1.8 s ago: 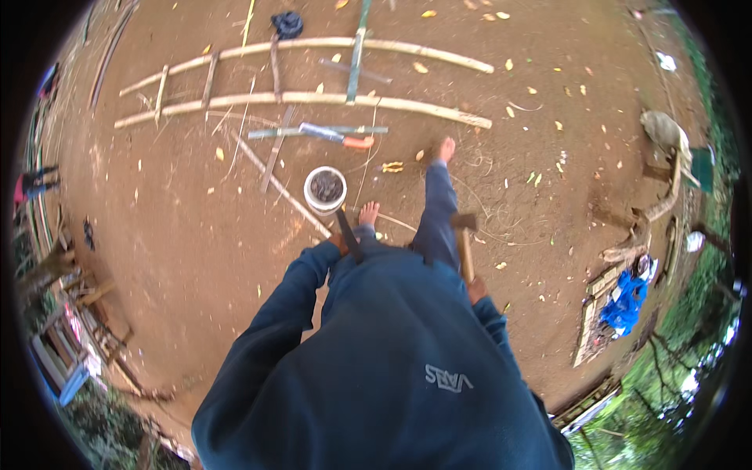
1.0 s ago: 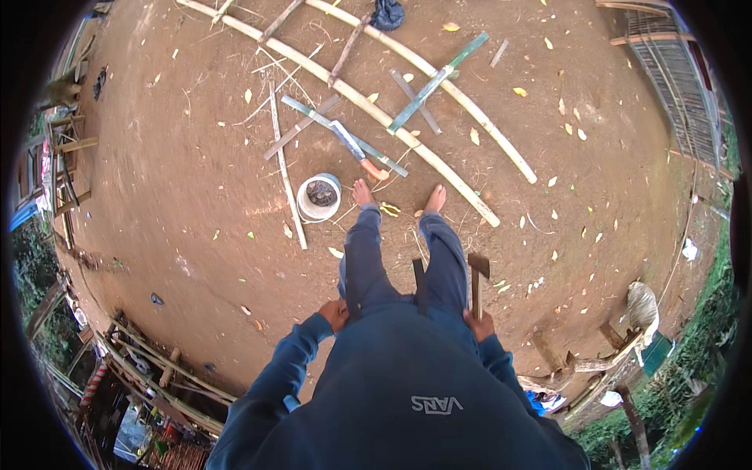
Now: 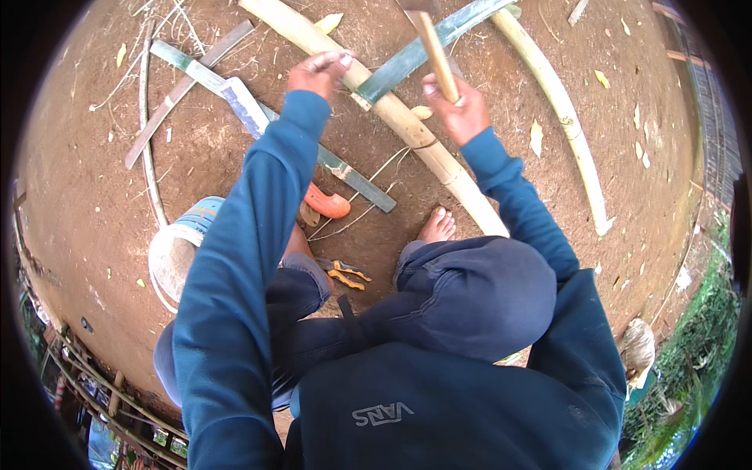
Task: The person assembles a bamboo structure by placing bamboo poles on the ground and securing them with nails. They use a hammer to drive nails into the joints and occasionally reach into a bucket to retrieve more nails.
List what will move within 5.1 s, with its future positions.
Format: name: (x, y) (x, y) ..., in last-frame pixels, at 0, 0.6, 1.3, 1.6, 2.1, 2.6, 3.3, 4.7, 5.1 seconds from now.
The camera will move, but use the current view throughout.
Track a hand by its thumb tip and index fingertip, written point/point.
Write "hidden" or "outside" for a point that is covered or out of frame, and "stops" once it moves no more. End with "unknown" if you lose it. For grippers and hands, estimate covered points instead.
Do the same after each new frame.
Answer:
hatchet with wooden handle: (435, 53) (392, 43) (400, 42) (402, 42) (428, 95) (416, 100) (429, 93) (467, 93) (503, 115)
green bamboo slat with pale split patch: (452, 28) (472, 11) (472, 12) (474, 15) (481, 8) (475, 8) (478, 16) (473, 18) (472, 22)
left hand: (348, 64)/(351, 57) (366, 80)/(368, 76) (369, 85)/(372, 82) (371, 86)/(373, 82) (375, 90)/(376, 82) (380, 93)/(379, 85) (382, 94)/(382, 85) (372, 103)/(372, 104) (374, 105)/(373, 105)
right hand: (428, 88)/(429, 85) (405, 74)/(411, 56) (407, 73)/(411, 61) (408, 73)/(413, 60) (440, 132)/(444, 123) (438, 133)/(446, 126) (439, 129)/(446, 124) (443, 135)/(442, 128) (448, 139)/(446, 140)

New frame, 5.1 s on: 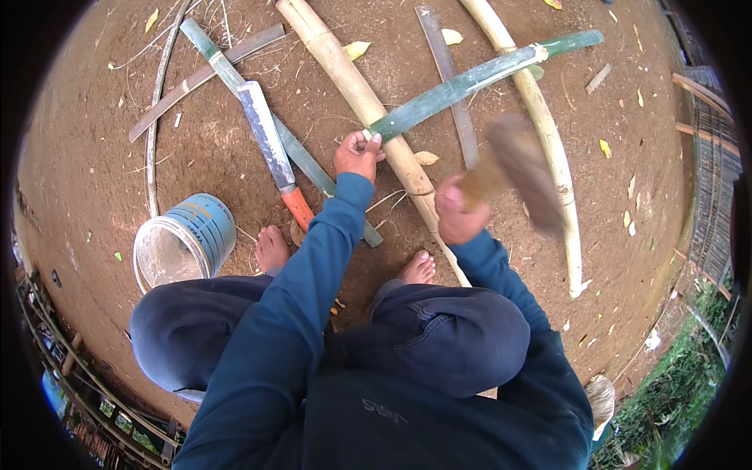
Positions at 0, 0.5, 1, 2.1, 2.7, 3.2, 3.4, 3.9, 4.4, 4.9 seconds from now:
hatchet with wooden handle: (496, 176) (414, 153) (453, 158) (507, 191) (510, 194) (594, 93) (572, 8) outside outside (529, 25)
left hand: (375, 137)/(374, 137) (376, 138)/(376, 139) (377, 138)/(378, 138) (365, 134)/(363, 137) (163, 146)/(161, 148) (196, 231)/(197, 227) (197, 231)/(199, 228) (205, 232)/(201, 222) (205, 251)/(197, 240) (145, 249)/(147, 245)
right hand: (439, 189)/(437, 189) (421, 193)/(424, 188) (415, 185)/(418, 181) (491, 219)/(501, 221) (497, 214)/(509, 214) (573, 122)/(564, 130) (546, 34)/(529, 41) outside/(400, 4) (346, 16)/(361, 25) (493, 83)/(494, 85)

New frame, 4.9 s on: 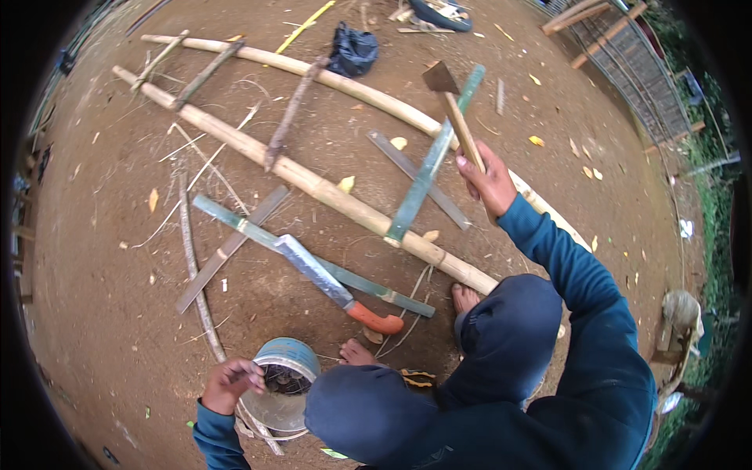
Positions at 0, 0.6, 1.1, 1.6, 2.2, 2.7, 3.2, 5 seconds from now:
hatchet with wooden handle: (457, 120) (483, 93) (491, 91) (497, 82) (511, 74) (497, 81) (508, 87) (475, 111)
left hand: (255, 376)/(256, 372) (425, 142)/(424, 139) (438, 135)/(438, 134) (438, 141)/(436, 139) (441, 141)/(442, 136) (442, 140)/(442, 136) (440, 140)/(437, 131) (438, 168)/(426, 175)
right hand: (458, 163)/(458, 163) (449, 128)/(458, 131) (449, 135)/(453, 141) (459, 135)/(463, 137) (493, 138)/(493, 137) (483, 148)/(485, 150) (488, 153)/(489, 159) (469, 174)/(471, 177)

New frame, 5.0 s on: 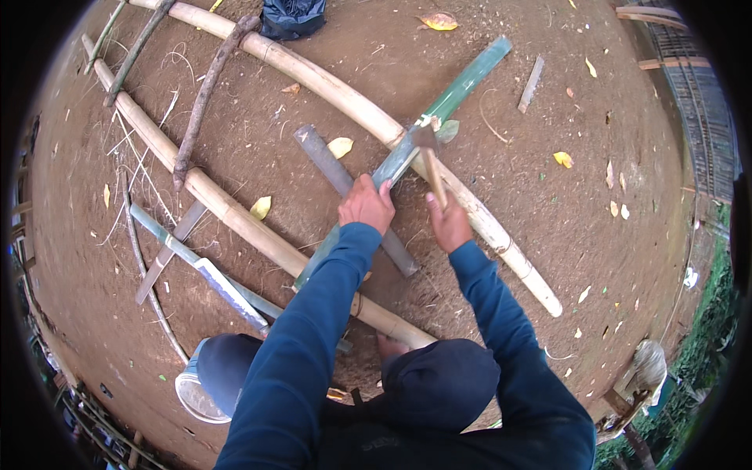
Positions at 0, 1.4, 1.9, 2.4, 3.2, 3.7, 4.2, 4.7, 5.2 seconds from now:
hatchet with wooden handle: (431, 167) (460, 263) (467, 254) (458, 281) stops
narrow green bamboo slat: (233, 286) (233, 286) (233, 286) (233, 286) (227, 287) (233, 285) (205, 263) (203, 261) (171, 227)
machete with orange handle: (244, 308) (244, 308) (244, 308) (244, 308) (239, 318) (217, 301) (213, 349) stops
left hand: (388, 187)/(371, 192) (277, 210)/(270, 195) (222, 276)/(213, 265) (228, 272)/(218, 262) (229, 278)/(231, 278) (195, 276)/(189, 275) (179, 247)/(202, 248) (175, 241)/(189, 247) (162, 222)/(175, 224)
right hand: (433, 202)/(438, 202) (459, 285)/(477, 275) (466, 278)/(484, 261) (367, 287)/(368, 272) (313, 327)/(318, 310) (301, 322)/(309, 304) (269, 340)/(284, 333) (260, 343)/(268, 336) (253, 350)/(276, 349)

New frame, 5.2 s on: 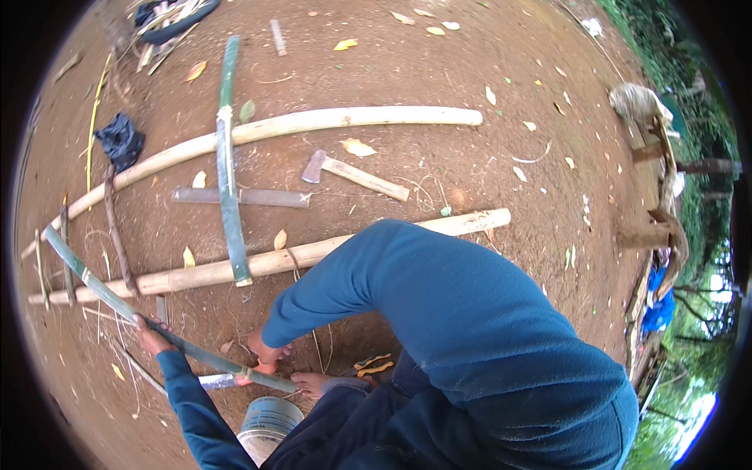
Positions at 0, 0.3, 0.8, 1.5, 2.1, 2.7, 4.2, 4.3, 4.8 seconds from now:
narrow green bamboo slat: (150, 325) (138, 280) (350, 108) (433, 138) (451, 151) (445, 150) (405, 170) stops
left hand: (135, 315)/(146, 315) (107, 249)/(121, 244) (305, 162)/(315, 157) (325, 188)/(318, 167) (437, 179)/(435, 200) (448, 186)/(451, 195) (402, 211)/(400, 202) stops
right hand: (260, 369)/(282, 358) (234, 355)/(236, 341) (388, 143)/(385, 160) (476, 251)/(477, 252) (549, 177)/(554, 167) (464, 263)/(459, 272) (411, 269)/(404, 273) (412, 267)/(405, 271) (414, 262)/(407, 269)

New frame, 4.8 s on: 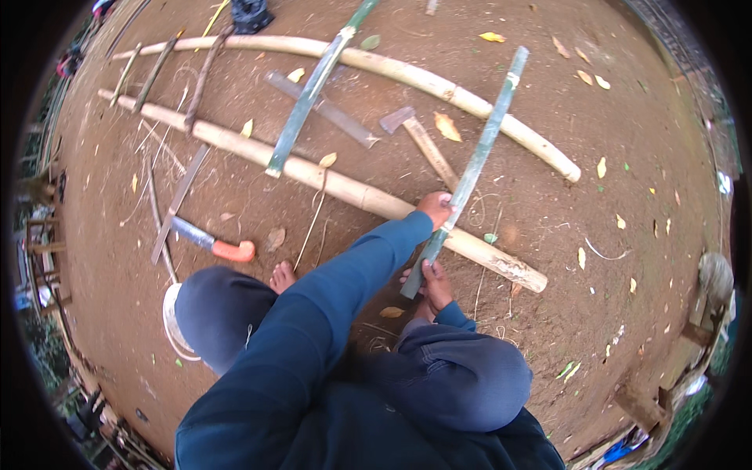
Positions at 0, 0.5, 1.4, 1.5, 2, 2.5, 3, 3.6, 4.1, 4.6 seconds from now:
narrow green bamboo slat: (474, 169) (472, 157) (463, 171) (463, 169) (475, 149) (476, 148) (489, 128) (489, 122) (491, 127) (487, 128)
left hand: (454, 209)/(455, 204) (447, 206)/(448, 201) (413, 244)/(409, 243) (402, 243)/(401, 246) (427, 245)/(429, 251) (434, 240)/(435, 247) (441, 239)/(442, 245) (444, 237)/(443, 242) (443, 239)/(442, 242) (439, 240)/(437, 244)
right hand: (427, 260)/(417, 262) (432, 241)/(424, 242) (410, 275)/(405, 282) (418, 264)/(414, 272) (445, 210)/(450, 221) (451, 204)/(450, 210) stops

